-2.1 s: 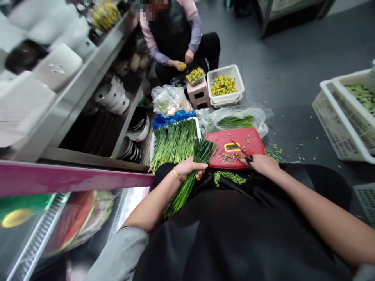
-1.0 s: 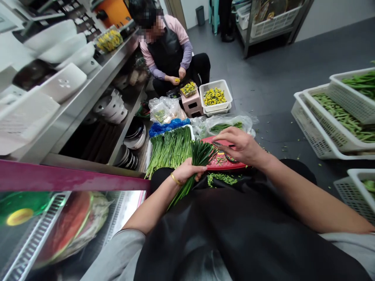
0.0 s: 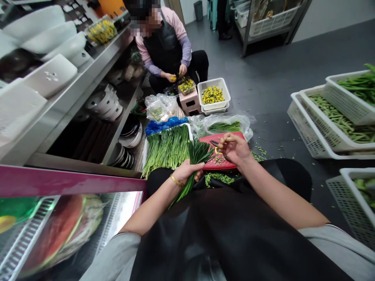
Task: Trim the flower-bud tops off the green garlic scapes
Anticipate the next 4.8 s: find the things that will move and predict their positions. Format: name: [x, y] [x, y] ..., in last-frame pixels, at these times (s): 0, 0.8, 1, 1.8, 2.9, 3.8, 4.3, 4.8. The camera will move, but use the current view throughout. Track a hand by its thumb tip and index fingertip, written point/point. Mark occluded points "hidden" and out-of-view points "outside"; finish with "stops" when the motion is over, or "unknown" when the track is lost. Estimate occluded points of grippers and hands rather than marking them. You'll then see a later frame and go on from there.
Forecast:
bunch of trimmed garlic scapes: [191, 170] [194, 168] [195, 168] [191, 175] [188, 175] [184, 180] [186, 187] [126, 134]
left hand: [208, 164]/[201, 169] [211, 165]/[203, 169] [212, 166]/[204, 170] [207, 173]/[209, 163] [200, 166]/[201, 164] [194, 176]/[196, 161] [195, 181]/[199, 168] [81, 83]/[117, 89]
right hand: [223, 139]/[224, 146] [207, 158]/[209, 161] [212, 152]/[214, 154] [215, 161]/[213, 161] [223, 151]/[223, 149] [224, 149]/[221, 155] [215, 158]/[216, 156] [194, 144]/[186, 121]

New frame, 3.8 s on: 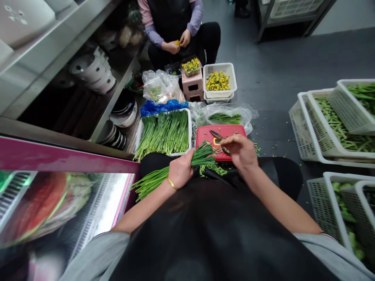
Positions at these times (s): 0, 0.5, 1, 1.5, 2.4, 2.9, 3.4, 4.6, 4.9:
bunch of trimmed garlic scapes: [179, 168] [181, 174] [119, 106] [177, 120] [181, 115] [180, 123] [191, 121] [182, 124] hidden
left hand: [190, 165]/[195, 150] [191, 170]/[196, 157] outside/[109, 33] [198, 103]/[202, 101] [186, 92]/[193, 98] [175, 91]/[176, 95] [197, 118]/[192, 113] [186, 113]/[182, 112] [222, 125]/[222, 121]
right hand: [229, 140]/[224, 147] [217, 149]/[217, 148] [201, 131]/[192, 103] [218, 94]/[213, 80] [241, 66]/[234, 79] [183, 126]/[177, 124] unknown

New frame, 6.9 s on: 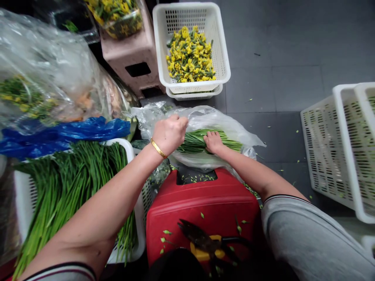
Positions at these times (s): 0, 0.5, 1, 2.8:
bunch of garlic scapes with buds: [205, 141] [212, 144] [224, 154] hidden
clear plastic bag: [205, 120] [208, 121] [206, 138] [201, 139]
left hand: [185, 125]/[187, 127] [183, 126]/[185, 128] [162, 119]/[164, 119] outside/[30, 246]
right hand: [207, 147]/[206, 140] [212, 143]/[210, 139] [231, 160]/[226, 153] [195, 98]/[203, 94]

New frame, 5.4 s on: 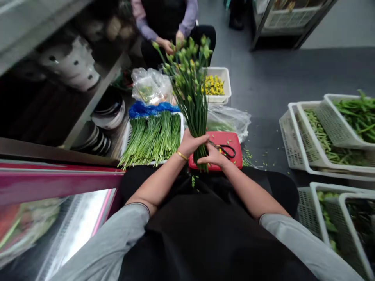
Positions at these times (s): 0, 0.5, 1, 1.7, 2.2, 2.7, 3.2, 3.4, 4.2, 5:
bunch of garlic scapes with buds: [193, 113] [191, 142] [203, 129] [202, 137] [193, 114] [194, 134] [197, 121] [198, 125] [179, 179] [180, 176]
right hand: [195, 163]/[194, 143] [195, 152]/[193, 148] [191, 156]/[194, 149] [192, 193]/[191, 180] [191, 170]/[196, 146] [192, 160]/[195, 154] [189, 160]/[192, 153] [181, 175]/[184, 165] [250, 164]/[240, 155] [228, 162]/[226, 159]

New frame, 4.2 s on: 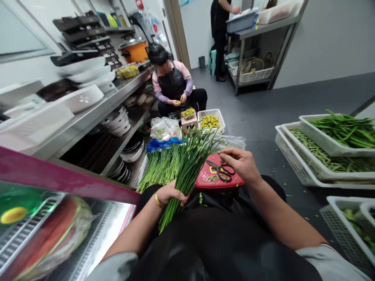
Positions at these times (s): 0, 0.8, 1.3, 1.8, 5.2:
bunch of garlic scapes with buds: [183, 178] [185, 177] [187, 177] [181, 175] [182, 168]
left hand: [183, 200]/[187, 195] [181, 196]/[198, 186] [182, 198]/[196, 192] [177, 196]/[191, 188] [185, 188]/[193, 176]
right hand: [218, 156]/[216, 155] [208, 158]/[210, 159] [214, 143]/[217, 147] [200, 160]/[202, 156] [254, 115]/[257, 120]

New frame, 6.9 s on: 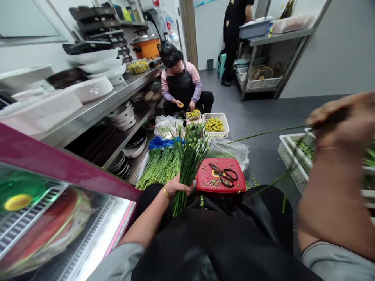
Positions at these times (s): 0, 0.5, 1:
few loose garlic scapes: [231, 140] [227, 143] [291, 148]
left hand: [189, 191]/[196, 181] [191, 198]/[196, 190] [189, 195]/[196, 185]

